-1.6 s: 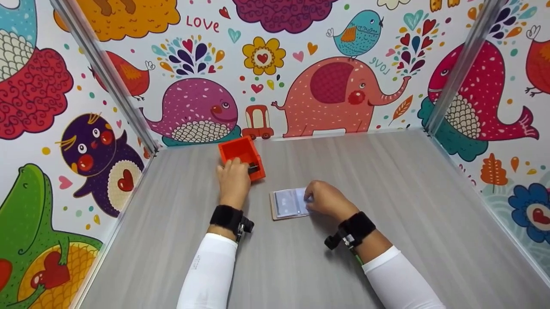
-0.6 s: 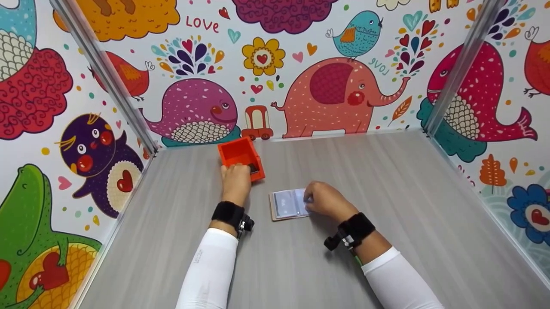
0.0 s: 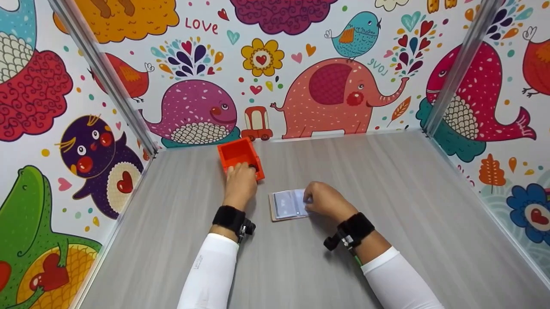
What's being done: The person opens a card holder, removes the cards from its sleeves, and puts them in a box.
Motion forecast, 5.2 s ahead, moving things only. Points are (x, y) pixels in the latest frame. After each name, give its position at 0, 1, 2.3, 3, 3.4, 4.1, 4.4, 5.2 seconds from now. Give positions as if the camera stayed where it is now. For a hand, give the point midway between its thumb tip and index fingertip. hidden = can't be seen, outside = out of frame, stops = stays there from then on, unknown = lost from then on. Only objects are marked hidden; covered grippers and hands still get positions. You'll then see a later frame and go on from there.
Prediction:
left hand: (253, 182) (276, 205) (280, 208) (278, 209) (276, 210) (275, 211) (279, 212) (282, 212)
right hand: (307, 209) (307, 209) (307, 209) (292, 212) (305, 196) (302, 205) (303, 204) (296, 200)

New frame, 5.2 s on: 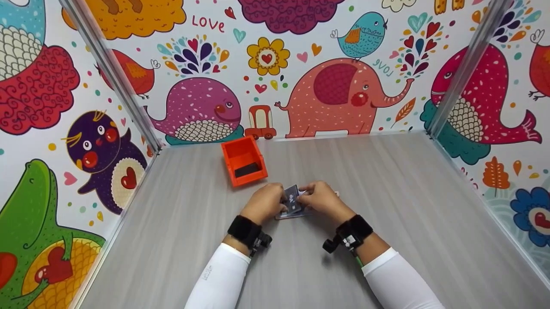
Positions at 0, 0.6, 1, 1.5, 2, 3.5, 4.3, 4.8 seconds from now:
black card: (291, 199) (293, 199) (303, 185) (296, 180) (271, 164) (246, 169) stops
left hand: (285, 211) (283, 211) (283, 204) (290, 181) (268, 169) (271, 188) (278, 208) (278, 209)
right hand: (298, 199) (297, 201) (309, 191) (301, 188) (306, 203) (308, 209) stops

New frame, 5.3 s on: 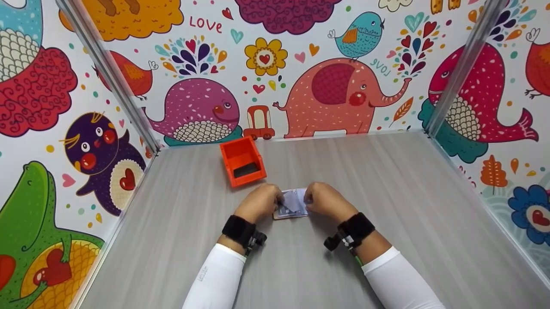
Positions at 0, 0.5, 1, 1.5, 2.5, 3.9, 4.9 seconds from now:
black card: (284, 208) (284, 208) (284, 208) (284, 208) (289, 202) (302, 185) (295, 181)
left hand: (278, 209) (279, 210) (278, 210) (276, 210) (281, 211) (284, 204) (289, 185)
right hand: (307, 209) (295, 204) (295, 209) (309, 194) (305, 202) (307, 191) (298, 191)

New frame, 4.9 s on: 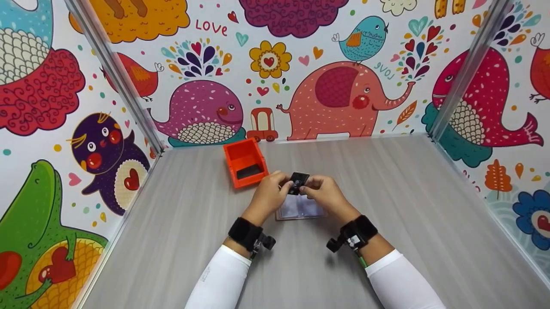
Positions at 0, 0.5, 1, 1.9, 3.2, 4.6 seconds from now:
black card: (298, 183) (290, 177) (267, 166) (257, 169) (248, 170) (248, 170)
left hand: (292, 187) (284, 181) (263, 172) (252, 176) (279, 195) (282, 210)
right hand: (301, 193) (305, 197) (311, 207) stops

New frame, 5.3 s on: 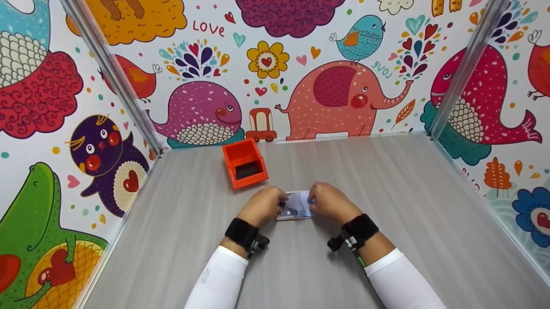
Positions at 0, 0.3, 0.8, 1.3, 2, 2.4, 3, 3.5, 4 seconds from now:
right hand: (311, 207) (299, 203) (301, 206) (314, 197) (303, 204) (302, 204) (300, 203) (298, 202) (295, 203)

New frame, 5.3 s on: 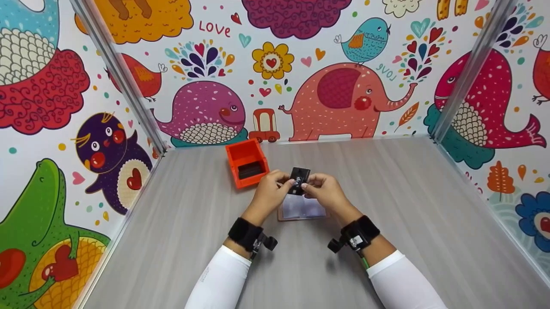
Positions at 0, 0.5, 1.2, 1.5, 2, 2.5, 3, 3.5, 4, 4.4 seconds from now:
black card: (298, 181) (294, 178) (263, 165) (254, 168) (257, 167) (256, 167) (252, 167) stops
left hand: (294, 184) (289, 182) (260, 173) (248, 176) (253, 177) (255, 179) (260, 183) (280, 206) (282, 210) (286, 209)
right hand: (303, 190) (302, 193) (313, 209) stops

